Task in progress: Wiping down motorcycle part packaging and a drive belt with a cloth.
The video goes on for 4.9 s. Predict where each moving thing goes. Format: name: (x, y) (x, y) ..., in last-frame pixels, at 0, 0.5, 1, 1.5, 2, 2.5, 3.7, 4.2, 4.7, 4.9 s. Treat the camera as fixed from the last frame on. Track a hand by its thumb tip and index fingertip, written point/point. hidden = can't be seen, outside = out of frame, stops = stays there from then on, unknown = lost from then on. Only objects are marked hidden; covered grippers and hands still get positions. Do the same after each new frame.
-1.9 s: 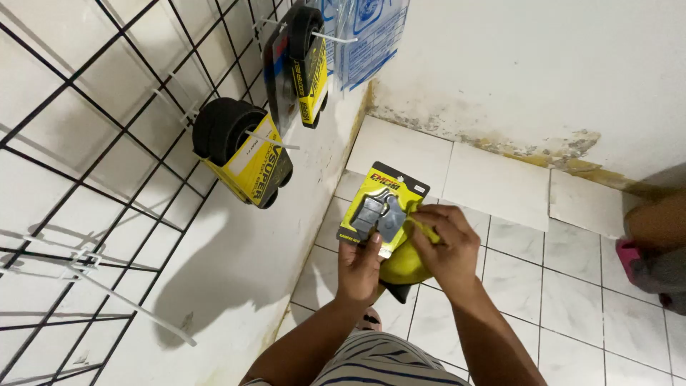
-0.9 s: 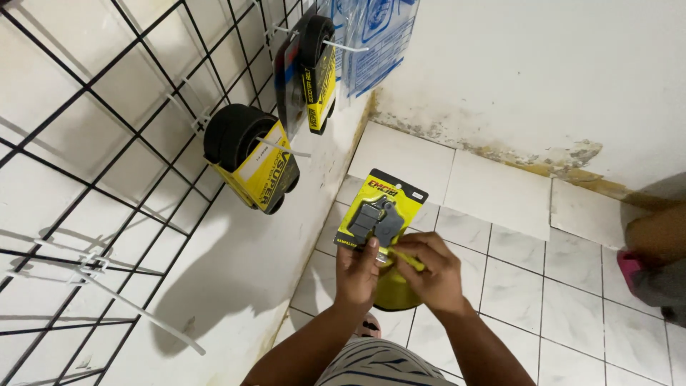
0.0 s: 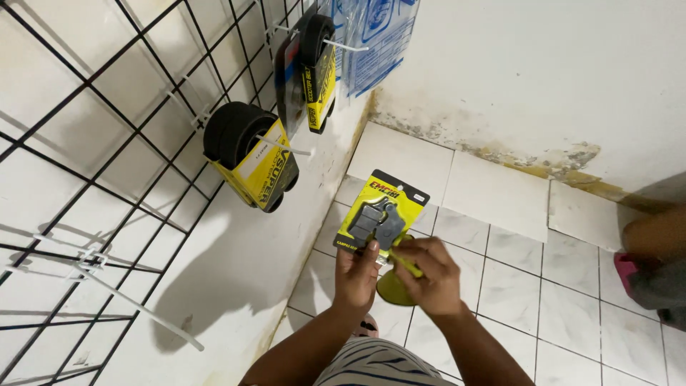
yellow brake pad package: (382, 216) (383, 219) (389, 220) (387, 223) (381, 227) (380, 234) (384, 229) (387, 223) (379, 222) (377, 218)
yellow cloth with black trim: (398, 282) (395, 289) (402, 288) (421, 265) (419, 268) (405, 288) (412, 273) (409, 273) (408, 268) (395, 276)
left hand: (375, 248)/(373, 228) (375, 252)/(372, 232) (378, 253)/(378, 233) (374, 246)/(372, 223) (383, 251)/(376, 233) (379, 261)/(379, 243) (384, 257)/(381, 239) (389, 256)/(393, 235) (379, 247)/(379, 226) (373, 242)/(376, 225)
right hand: (394, 262)/(396, 252) (390, 270)/(392, 259) (402, 264)/(403, 253) (435, 231)/(437, 224) (424, 234)/(419, 228) (405, 261)/(410, 255) (421, 240)/(422, 238) (417, 227)/(425, 230) (412, 230)/(418, 229) (396, 245)/(397, 244)

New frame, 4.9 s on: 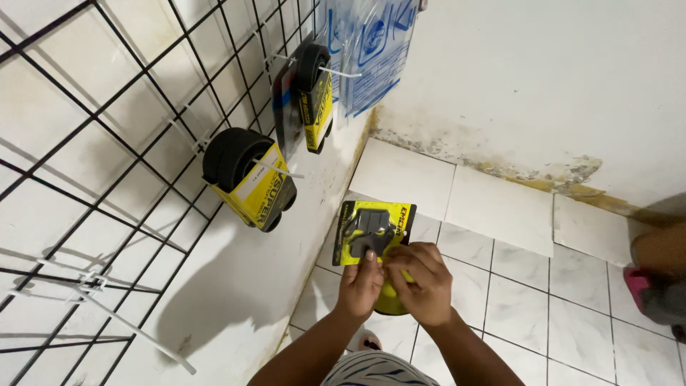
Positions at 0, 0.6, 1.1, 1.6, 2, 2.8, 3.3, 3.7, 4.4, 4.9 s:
yellow cloth with black trim: (391, 293) (396, 292) (397, 300) (404, 298) (408, 291) (400, 296) (400, 292) (395, 295) (413, 296) (410, 304)
left hand: (370, 259)/(373, 242) (367, 261)/(367, 240) (368, 268)/(368, 246) (368, 265)/(375, 253) (366, 252)/(374, 270) (362, 238)/(365, 216) (381, 252)/(375, 228) (372, 248)/(351, 214) (373, 263)/(357, 223) (370, 261)/(358, 222)
right hand: (391, 262)/(392, 261) (395, 260)/(396, 257) (400, 267)/(399, 267) (408, 262)/(409, 259) (414, 255)/(414, 251) (402, 264)/(402, 260) (406, 249)/(403, 254) (399, 256)/(397, 259) (414, 254)/(413, 262) (411, 271)/(412, 264)

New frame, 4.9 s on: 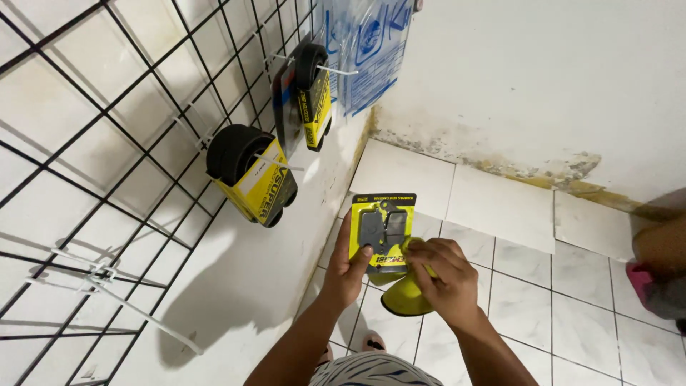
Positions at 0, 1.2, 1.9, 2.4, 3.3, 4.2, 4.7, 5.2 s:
yellow brake pad package: (382, 233) (390, 243) (393, 246) (400, 254) (399, 247) (401, 246) (394, 233) (389, 230)
yellow cloth with black trim: (407, 293) (405, 293) (399, 299) (408, 296) (395, 290) (392, 284) (386, 289) (391, 292)
left hand: (368, 252)/(355, 215) (377, 261)/(368, 221) (380, 270)/(372, 224) (382, 276)/(381, 233) (380, 269)/(381, 226) (380, 263)/(381, 223) (376, 253)/(370, 212) (376, 251)/(364, 211)
right hand: (408, 261)/(409, 254) (399, 269)/(398, 264) (393, 277)/(389, 271) (408, 257)/(404, 251) (399, 251)/(397, 248) (396, 244)/(396, 241) (386, 256)/(385, 251) (395, 257)/(393, 250)

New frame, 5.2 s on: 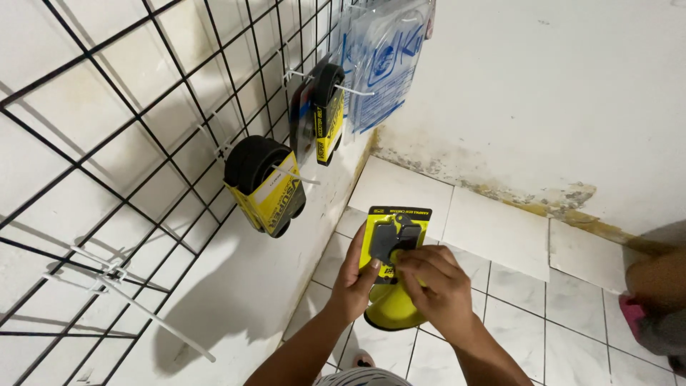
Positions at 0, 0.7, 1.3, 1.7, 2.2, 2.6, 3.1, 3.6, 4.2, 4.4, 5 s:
yellow cloth with black trim: (394, 307) (395, 306) (394, 315) (397, 315) (400, 313) (399, 308) (397, 313) (400, 312) (401, 312) (410, 313) (402, 319)
left hand: (379, 265)/(370, 225) (379, 269)/(369, 232) (379, 271)/(366, 235) (378, 268)/(363, 230) (379, 271)/(364, 236) (381, 272)/(374, 240) (380, 276)/(371, 249) (381, 275)/(374, 250) (380, 274)/(373, 240) (373, 269)/(366, 234) (377, 274)/(366, 236)

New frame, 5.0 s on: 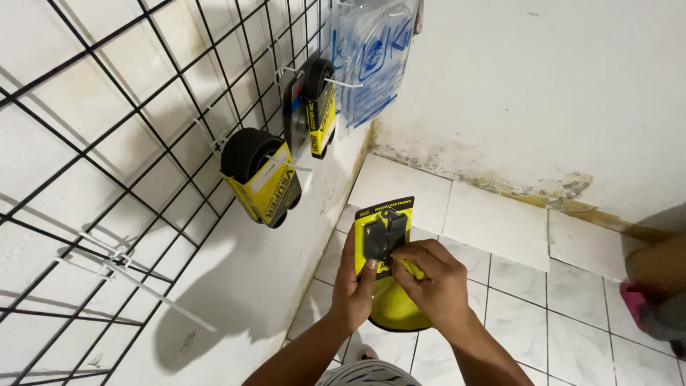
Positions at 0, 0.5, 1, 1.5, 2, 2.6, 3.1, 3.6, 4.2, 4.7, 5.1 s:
yellow brake pad package: (383, 237) (380, 237) (391, 248) (393, 252) (398, 253) (399, 247) (398, 247) (401, 258) (396, 258) (395, 248) (381, 233)
yellow cloth with black trim: (398, 306) (406, 303) (404, 316) (407, 306) (410, 297) (411, 292) (407, 293) (406, 289) (412, 280) (400, 301) (389, 293)
left hand: (373, 263)/(361, 226) (368, 261)/(354, 221) (378, 273)/(367, 235) (381, 281)/(377, 248) (385, 282)/(383, 246) (387, 276)/(384, 244) (385, 276)/(385, 243) (389, 280)/(392, 244) (379, 276)/(384, 239) (380, 283)/(374, 229) (370, 264)/(364, 236)
right hand: (398, 267)/(398, 253) (409, 263)/(411, 250) (402, 274)/(403, 257) (408, 264)/(409, 251) (414, 256)/(421, 250) (414, 251)/(424, 255) (414, 253)/(424, 255) (411, 256)/(414, 268) (425, 233)/(424, 245) (428, 241)/(438, 251) (399, 260)/(407, 268)

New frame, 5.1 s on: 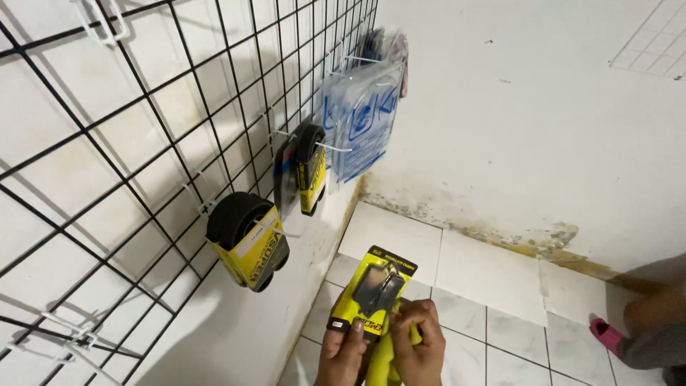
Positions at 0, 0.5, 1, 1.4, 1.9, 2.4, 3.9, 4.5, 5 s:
yellow cloth with black trim: (383, 358) (382, 357) (391, 370) (376, 382) (432, 345) (379, 341) (387, 347) (386, 351) (393, 353)
left hand: (362, 326)/(355, 294) (356, 318)/(351, 285) (344, 295)/(352, 271) (370, 311)/(369, 278) (336, 297)/(368, 278) (349, 309)/(379, 306) (355, 305)/(389, 291) (376, 336)/(363, 305) (346, 308)/(379, 289)
right hand: (392, 321)/(400, 330) (394, 318)/(397, 319) (408, 316)/(413, 300) (389, 327)/(393, 321) (453, 306)/(447, 290) (383, 327)/(375, 290) (383, 323)/(371, 289) (396, 303)/(385, 268) (405, 300)/(391, 262)

